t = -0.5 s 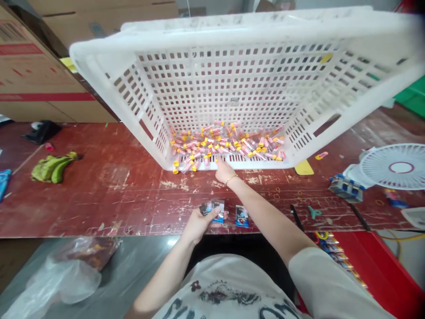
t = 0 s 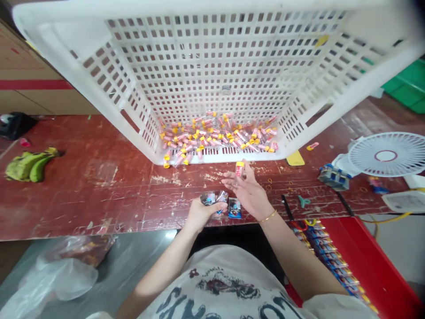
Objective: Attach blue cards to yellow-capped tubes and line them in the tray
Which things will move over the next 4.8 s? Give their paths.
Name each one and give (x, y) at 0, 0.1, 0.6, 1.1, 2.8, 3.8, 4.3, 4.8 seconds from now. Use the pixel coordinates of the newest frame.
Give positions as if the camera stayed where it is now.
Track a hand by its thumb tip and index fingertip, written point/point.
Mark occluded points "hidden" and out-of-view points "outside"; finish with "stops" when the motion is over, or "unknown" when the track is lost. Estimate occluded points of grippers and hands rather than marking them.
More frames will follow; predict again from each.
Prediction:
stack of blue cards: (214, 201) (215, 201) (217, 200) (218, 193) (255, 218) (220, 202) (220, 204) (167, 203)
yellow-capped pink tube: (239, 170) (239, 174) (237, 185) (233, 196) hidden hidden hidden hidden
yellow-capped pink tube: hidden hidden hidden hidden hidden (240, 140) (225, 189) (235, 188)
left hand: (228, 204)/(223, 203) (230, 205)/(225, 204) (232, 198)/(233, 200) (232, 188)/(238, 192) (269, 223)/(263, 218) (232, 203)/(232, 203) (231, 201)/(231, 200) (173, 197)/(176, 199)
right hand: (238, 178)/(238, 163) (237, 182)/(241, 167) (238, 184)/(241, 182) (225, 214)/(235, 188) unknown

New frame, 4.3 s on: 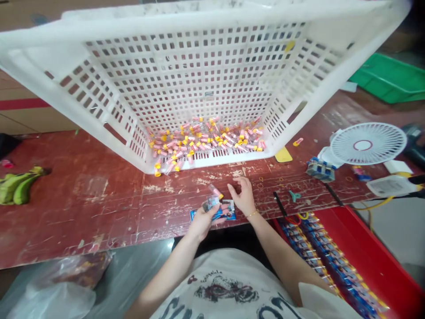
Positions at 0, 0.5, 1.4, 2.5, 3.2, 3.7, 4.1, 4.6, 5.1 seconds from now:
stack of blue cards: (212, 207) (160, 213) (215, 211) (223, 203) (226, 208) (258, 236) (258, 231) (233, 218) (210, 203)
yellow-capped pink tube: (216, 192) (225, 190) (247, 186) (236, 206) (239, 206) (398, 308) (385, 306) hidden hidden
blue card: hidden hidden hidden (234, 212) (237, 212) (389, 310) (378, 308) hidden hidden
left hand: (223, 203)/(224, 203) (165, 206)/(168, 207) (230, 212)/(227, 211) (236, 198)/(241, 202) (240, 206)/(240, 206) (271, 238)/(267, 236) (270, 234)/(267, 230) (243, 220)/(245, 222) (217, 202)/(219, 201)
right hand: (230, 185)/(233, 179) (190, 202)/(191, 196) (239, 188)/(248, 180) (227, 224)/(238, 196) (234, 219)/(241, 201) (420, 295)/(417, 301) (409, 304)/(414, 307) (273, 196)/(273, 194) (227, 158)/(227, 153)

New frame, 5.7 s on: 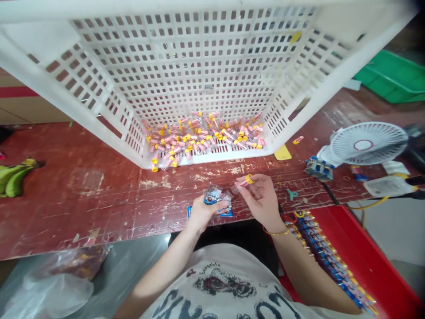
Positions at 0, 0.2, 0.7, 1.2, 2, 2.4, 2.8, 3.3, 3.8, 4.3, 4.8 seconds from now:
stack of blue cards: (214, 197) (215, 198) (219, 200) (218, 197) (224, 195) (226, 195) (228, 198) (270, 216) (270, 215) (257, 215) (213, 207)
yellow-capped pink tube: (245, 182) (239, 183) (242, 182) (231, 188) (237, 199) (240, 200) (241, 201) (383, 271) (385, 315) hidden hidden
blue card: hidden hidden hidden (224, 206) (235, 206) (237, 207) (238, 208) (370, 269) (374, 316) hidden hidden
left hand: (229, 203)/(223, 198) (230, 203)/(224, 199) (231, 205)/(227, 201) (230, 199)/(232, 198) (237, 201)/(236, 197) (241, 202)/(239, 198) (243, 203)/(240, 199) (281, 215)/(278, 218) (280, 217)/(275, 214) (270, 217)/(267, 216) (224, 206)/(220, 207)
right hand: (241, 189)/(250, 181) (236, 191)/(243, 181) (239, 190)/(246, 181) (232, 195)/(236, 186) (227, 215)/(238, 189) (228, 214)/(239, 190) (234, 217)/(242, 194) (396, 268)/(389, 269) (402, 308)/(406, 310) (290, 216)/(288, 207) (236, 151)/(233, 149)

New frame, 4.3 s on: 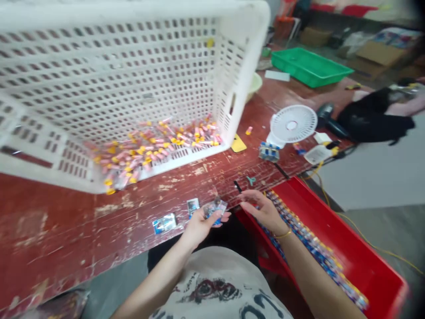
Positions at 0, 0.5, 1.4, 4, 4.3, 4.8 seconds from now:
stack of blue cards: (215, 212) (171, 216) (175, 211) (210, 230) (195, 219) (173, 214)
yellow-capped pink tube: hidden (193, 149) (178, 180) (347, 271) hidden hidden
left hand: (223, 211)/(225, 209) (179, 213)/(180, 214) (186, 216)/(184, 212) (220, 230)/(223, 226) (204, 221)/(203, 216) (172, 212)/(183, 212)
right hand: (244, 204)/(243, 195) (192, 155)/(189, 153) (178, 191)/(182, 177) (353, 249)/(353, 247) (243, 188)/(241, 185) (183, 158)/(186, 154)

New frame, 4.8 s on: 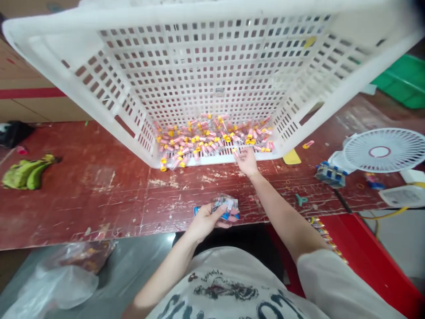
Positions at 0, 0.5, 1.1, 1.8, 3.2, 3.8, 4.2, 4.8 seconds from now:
stack of blue cards: (225, 206) (231, 203) (235, 199) (239, 201) (284, 228) (215, 205) (212, 203) (227, 203)
yellow-capped pink tube: (236, 155) (261, 182) (246, 201) (252, 205) outside hidden hidden hidden
yellow-capped pink tube: hidden hidden hidden hidden hidden hidden (230, 149) (238, 180)
blue card: hidden hidden (242, 213) (248, 212) outside hidden hidden hidden
left hand: (228, 205)/(233, 207) (245, 206)/(242, 205) (250, 200)/(252, 201) (256, 205)/(257, 208) (296, 233)/(285, 227) (222, 204)/(222, 206) (219, 205)/(218, 207) (235, 206)/(231, 201)
right hand: (235, 154)/(238, 151) (259, 191)/(268, 180) (244, 221)/(249, 197) (241, 222)/(253, 200) outside (234, 156)/(233, 156) (228, 156)/(230, 145) (238, 188)/(245, 180)

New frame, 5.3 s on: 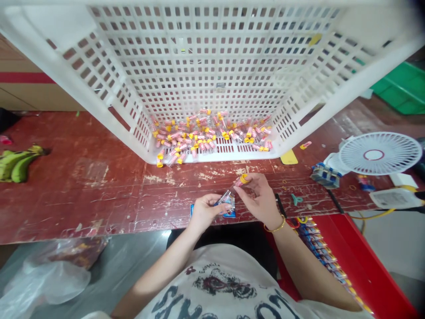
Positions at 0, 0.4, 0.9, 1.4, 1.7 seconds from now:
stack of blue cards: (225, 201) (228, 201) (232, 204) (236, 205) (234, 206)
yellow-capped pink tube: (240, 181) (233, 189) (236, 196) stops
left hand: (232, 207)/(227, 200) (232, 203)/(231, 202) (233, 195)/(240, 200) (240, 199)/(244, 200) (239, 201)/(241, 201)
right hand: (238, 189)/(244, 183) (234, 190)/(239, 186) (226, 214)/(237, 191) (227, 212)/(239, 193) (230, 216)/(240, 195)

